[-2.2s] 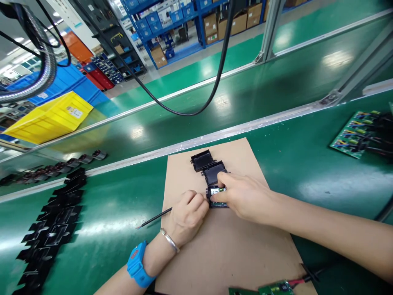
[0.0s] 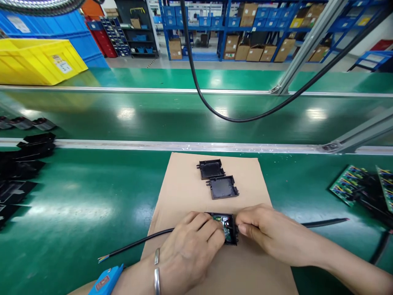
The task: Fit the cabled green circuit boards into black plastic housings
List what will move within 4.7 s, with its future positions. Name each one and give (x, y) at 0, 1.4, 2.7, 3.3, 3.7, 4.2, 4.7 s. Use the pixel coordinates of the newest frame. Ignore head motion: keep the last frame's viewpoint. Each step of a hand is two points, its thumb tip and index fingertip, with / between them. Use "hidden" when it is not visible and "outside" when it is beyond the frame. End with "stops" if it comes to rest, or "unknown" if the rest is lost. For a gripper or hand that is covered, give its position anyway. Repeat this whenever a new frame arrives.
green circuit board with black cables: (223, 228) (228, 230) (221, 228) (230, 230) (228, 238) (229, 191) (231, 134)
black plastic housing: (223, 229) (229, 231) (221, 229) (230, 232) (228, 239) (210, 237) (229, 136)
left hand: (207, 249)/(223, 238) (207, 249)/(229, 226) (222, 246)/(227, 234) (218, 253)/(236, 234) (192, 224)/(199, 218) (195, 230)/(200, 231) (191, 137)/(192, 138)
right hand: (243, 226)/(257, 238) (250, 233)/(239, 234) (241, 244)/(229, 213) (241, 245)/(231, 218) (240, 253)/(231, 220) (195, 261)/(203, 240) (276, 143)/(266, 142)

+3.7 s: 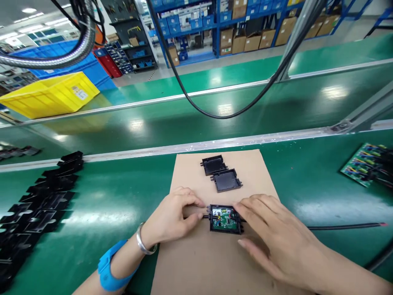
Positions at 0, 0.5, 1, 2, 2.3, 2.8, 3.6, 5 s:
green circuit board with black cables: (225, 219) (216, 177) (207, 133) (122, 141) stops
black plastic housing: (225, 220) (213, 219) (207, 134) (122, 141) stops
green circuit board with black cables: hidden hidden hidden (243, 266) (226, 245) (219, 211) (219, 213) (222, 220)
black plastic housing: (226, 181) (226, 181) (226, 181) (226, 181) (226, 181) (220, 212) (221, 214) (222, 220)
left hand: (199, 214)/(205, 208) (203, 219)/(207, 220) (189, 137)/(190, 138) (244, 275)/(236, 292) (245, 259)/(242, 270) (202, 214)/(210, 210) (206, 213)/(213, 212) (206, 214)/(211, 222)
right hand: (243, 235)/(233, 207) (204, 245)/(211, 227) (269, 130)/(261, 131) (266, 261)/(274, 276) (250, 249)/(243, 249) (230, 219)/(228, 216) (231, 215)/(226, 217) (213, 204)/(207, 203)

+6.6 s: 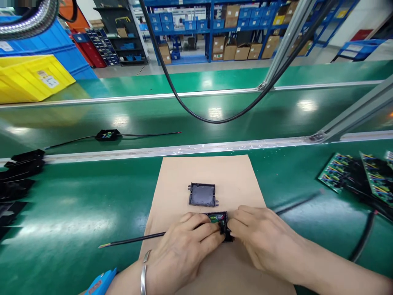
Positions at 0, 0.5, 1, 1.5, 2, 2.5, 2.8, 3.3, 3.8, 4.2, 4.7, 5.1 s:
green circuit board with black cables: (217, 222) (207, 224) (215, 218) (215, 231) (222, 228) (204, 230) (207, 229) (206, 223) (209, 228) (202, 127) stops
black plastic housing: (219, 226) (209, 228) (215, 221) (215, 230) (221, 228) (205, 231) (207, 230) (208, 226) (210, 228) (202, 128) stops
green circuit board with black cables: hidden hidden hidden hidden hidden hidden hidden hidden hidden hidden outside (235, 272)
black plastic housing: (202, 194) (202, 194) (202, 194) (202, 194) (202, 194) (202, 194) (202, 194) (202, 194) (202, 194) (202, 194) (218, 238) (219, 244)
left hand: (209, 246)/(228, 237) (210, 247)/(226, 239) (209, 244)/(227, 229) (204, 252)/(226, 223) (211, 253)/(228, 225) (192, 223)/(201, 219) (192, 232)/(197, 230) (193, 229)/(196, 233) (177, 203)/(182, 205) (186, 133)/(184, 126) (218, 263)/(220, 216) (222, 282)/(219, 289)
right hand: (243, 231)/(238, 241) (239, 225)/(234, 231) (238, 231)/(235, 233) (243, 226)/(232, 223) (243, 228)/(229, 227) (244, 228)/(232, 220) (244, 227)/(233, 221) (200, 250)/(202, 248) (265, 195)/(254, 195) (246, 129)/(242, 120) outside (255, 263)/(249, 259)

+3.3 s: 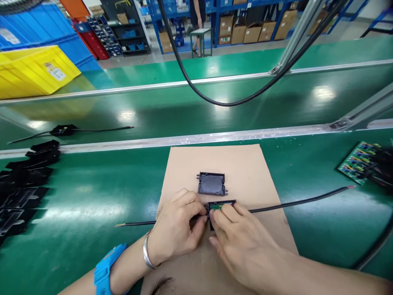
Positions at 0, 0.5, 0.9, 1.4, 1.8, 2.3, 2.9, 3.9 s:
green circuit board with black cables: (219, 210) (227, 212) (216, 108) stops
black plastic housing: (221, 213) (228, 213) (216, 110) stops
green circuit board with black cables: hidden hidden hidden outside (246, 259) (216, 247) (225, 230) (222, 234)
black plastic housing: (211, 184) (211, 184) (211, 184) (228, 227) (229, 232) (228, 236) (228, 242) (224, 237)
left hand: (202, 218)/(205, 221) (186, 192)/(192, 194) (193, 124)/(191, 117) (229, 250)/(230, 205) (233, 267)/(230, 274) (225, 262)/(227, 266) (216, 257)/(220, 219) (203, 249)/(210, 228)
right hand: (210, 237)/(212, 236) (277, 185)/(265, 186) (257, 117)/(253, 108) outside (266, 251)/(261, 248) (231, 238)/(222, 237) (247, 219)/(231, 227) (232, 228)/(231, 236)

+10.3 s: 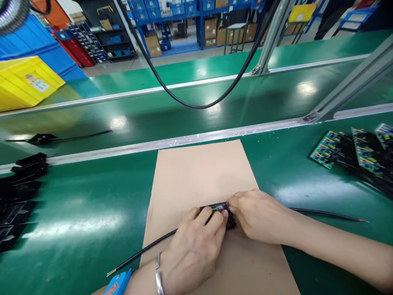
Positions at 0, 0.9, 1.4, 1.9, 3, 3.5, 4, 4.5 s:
left hand: (210, 237)/(228, 215) (205, 230)/(217, 205) (211, 238)/(220, 219) (216, 235)/(223, 219) (219, 236)/(220, 229) (222, 242)/(230, 213) (206, 224)/(218, 207) (196, 219)/(203, 205)
right hand: (237, 209)/(237, 218) (242, 214)/(232, 214) (241, 217)/(231, 214) (243, 210)/(234, 214) (247, 216)/(241, 222) (243, 210)/(231, 209) (244, 212)/(230, 206) (227, 208)/(227, 206)

